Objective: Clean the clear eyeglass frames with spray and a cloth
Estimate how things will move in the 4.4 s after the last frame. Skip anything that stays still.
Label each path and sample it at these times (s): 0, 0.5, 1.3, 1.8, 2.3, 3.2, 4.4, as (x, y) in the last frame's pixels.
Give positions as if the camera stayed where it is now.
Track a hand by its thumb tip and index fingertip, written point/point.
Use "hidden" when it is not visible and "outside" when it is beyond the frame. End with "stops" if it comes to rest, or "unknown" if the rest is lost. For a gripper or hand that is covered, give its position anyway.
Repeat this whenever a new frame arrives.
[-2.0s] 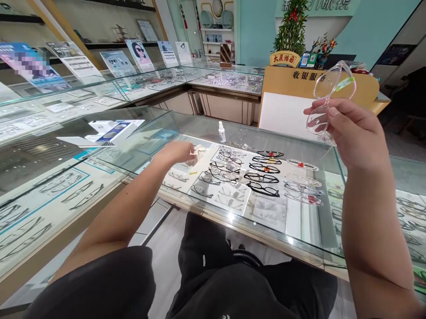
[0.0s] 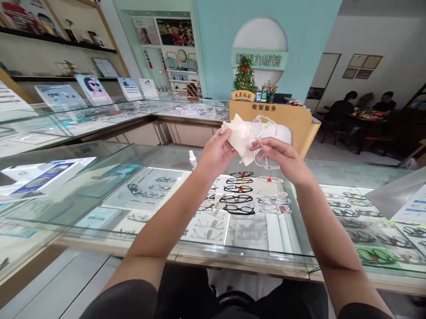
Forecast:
clear eyeglasses with pink temples: (264, 142) (256, 143) (252, 145) (255, 145) (251, 147) stops
cream cleaning cloth: (240, 137) (245, 141) (245, 142) (249, 140) (242, 148) (243, 145) (244, 144)
left hand: (233, 128)/(233, 127) (244, 134)/(240, 137) (247, 137)/(233, 135) (248, 137)/(248, 125) (249, 139)/(244, 139) (244, 138)/(247, 136) (251, 145)/(249, 141)
right hand: (260, 147)/(252, 147) (252, 146)/(248, 151) (250, 147)/(245, 153) (251, 147)/(246, 152) (248, 152)/(245, 156) stops

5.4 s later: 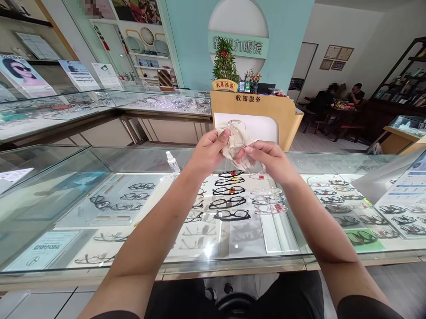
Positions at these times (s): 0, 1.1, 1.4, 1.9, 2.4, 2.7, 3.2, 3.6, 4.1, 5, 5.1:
clear eyeglasses with pink temples: (244, 145) (245, 143) (229, 161) (232, 156) (239, 137) (246, 135) (247, 136) (246, 137) (255, 134) (251, 144) (251, 144)
cream cleaning cloth: (236, 144) (217, 155) (202, 165) (210, 171) (231, 155) (239, 161) (239, 161) (239, 161) (238, 156) (223, 158) (223, 158)
left hand: (235, 130)/(238, 142) (223, 128)/(220, 139) (219, 142)/(208, 153) (230, 161)/(218, 165) (240, 147)/(235, 147) (248, 155)/(247, 151) (252, 144)/(247, 151) (251, 145)/(245, 155) (240, 139)/(238, 145) (231, 137)/(229, 146) (231, 138)/(229, 146)
right hand: (243, 148)/(238, 161) (250, 150)/(244, 152) (239, 164)/(235, 170) (240, 161)/(232, 165) (248, 143)/(244, 143) (245, 141)/(244, 145) (246, 140)/(245, 142) (245, 140)/(245, 142) (258, 133)/(256, 136) (257, 143)/(248, 147) (257, 144)/(248, 147)

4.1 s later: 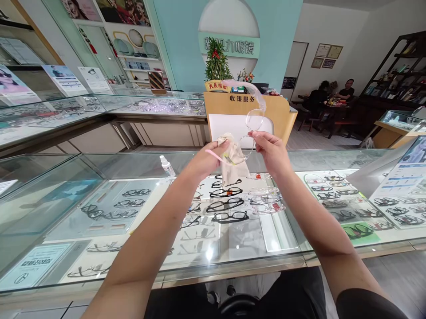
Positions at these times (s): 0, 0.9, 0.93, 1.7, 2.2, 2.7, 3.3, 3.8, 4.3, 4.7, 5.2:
clear eyeglasses with pink temples: (249, 135) (246, 145) (245, 145) (241, 145) (242, 140) (243, 136) (243, 136) (243, 135) stops
cream cleaning cloth: (233, 158) (218, 160) (218, 160) (224, 168) (235, 164) (235, 156) (236, 152) (236, 149) (233, 148) stops
left hand: (234, 140)/(233, 146) (225, 139)/(224, 148) (225, 139)/(224, 148) (232, 152)/(232, 160) (243, 156)/(244, 160) (248, 151)/(243, 155) (251, 151)/(245, 152) (249, 155)/(245, 149) (247, 142)/(243, 149) (237, 136)/(239, 147) (240, 137)/(241, 146)
right hand: (252, 133)/(250, 136) (252, 144)/(243, 148) (252, 144)/(243, 148) (249, 146)/(240, 150) (251, 143)/(242, 140) (243, 139)/(242, 143) (243, 138)/(243, 143) (244, 138)/(239, 140) (242, 140)/(236, 140) stops

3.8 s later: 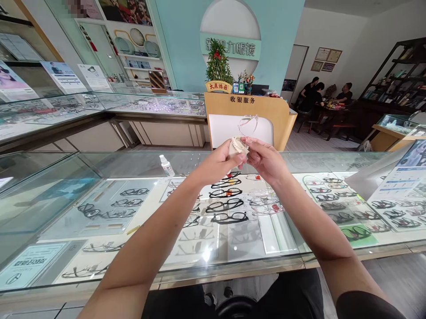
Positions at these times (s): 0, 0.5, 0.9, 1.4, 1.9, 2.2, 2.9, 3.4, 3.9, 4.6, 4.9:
clear eyeglasses with pink temples: (244, 136) (244, 134) (242, 133) (243, 133) (245, 134) (246, 134) (248, 132) (248, 135) (243, 139) (253, 140) (243, 147)
cream cleaning cloth: (237, 150) (234, 148) (233, 150) (233, 149) (236, 157) (237, 154) (241, 156) (239, 159) (231, 158) (225, 149) (230, 147)
left hand: (250, 155)/(246, 150) (249, 143)/(244, 149) (238, 136)/(240, 148) (242, 138)/(242, 146) (250, 158)/(249, 152) (253, 147)/(247, 150) (258, 151)/(251, 150) (252, 148)/(251, 150) (240, 136)/(235, 159) (223, 128)/(230, 132) (224, 128)/(233, 130)
right hand: (245, 139)/(241, 141) (244, 141)/(237, 141) (244, 141)/(238, 138) (244, 141)/(237, 141) (249, 137)/(244, 141) (247, 139)/(243, 145) (252, 136)/(247, 143) (253, 134)/(256, 143) (247, 146)/(238, 143) (255, 139)/(254, 143) (244, 145)/(245, 150)

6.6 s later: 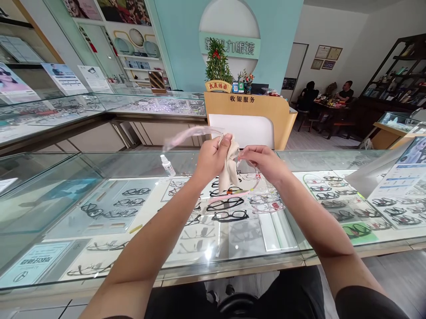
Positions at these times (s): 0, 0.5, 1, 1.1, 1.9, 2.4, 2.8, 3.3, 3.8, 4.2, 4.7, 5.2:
clear eyeglasses with pink temples: (234, 156) (258, 140) (259, 139) (258, 139) (263, 133) (249, 131) (242, 114) (247, 114) (251, 115) (255, 118) (256, 117) (251, 116)
cream cleaning cloth: (228, 162) (194, 159) (130, 194) (121, 199) (123, 206) stops
left hand: (236, 134)/(224, 156) (203, 145)/(195, 152) unknown
right hand: (239, 154)/(239, 160) (259, 137)/(263, 144) (260, 137)/(262, 141) (258, 138)/(260, 142) (264, 128)/(267, 138) (273, 127)/(270, 132) (268, 131)/(269, 120) (272, 125)/(272, 123) (282, 125)/(282, 119) (290, 124)/(288, 120) (289, 124)/(286, 118) (268, 127)/(277, 116)

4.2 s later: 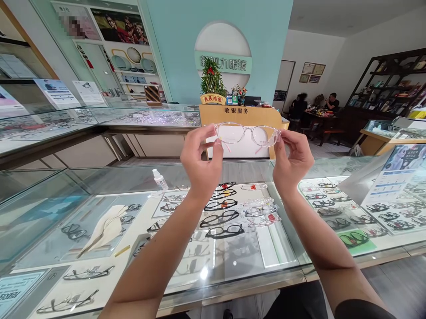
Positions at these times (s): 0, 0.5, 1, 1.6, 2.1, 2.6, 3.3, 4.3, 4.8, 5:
left hand: (221, 140)/(216, 128) (235, 141)/(219, 128) (233, 140)/(216, 125) (233, 140)/(220, 129) (237, 142)/(221, 131) stops
right hand: (280, 138)/(278, 135) (279, 138)/(276, 133) (260, 142)/(267, 131) (262, 142)/(271, 128) (264, 143)/(273, 125) (258, 145)/(267, 127) (260, 145)/(275, 125) (257, 144)/(268, 129) (259, 145)/(274, 129) (259, 144)/(273, 129)

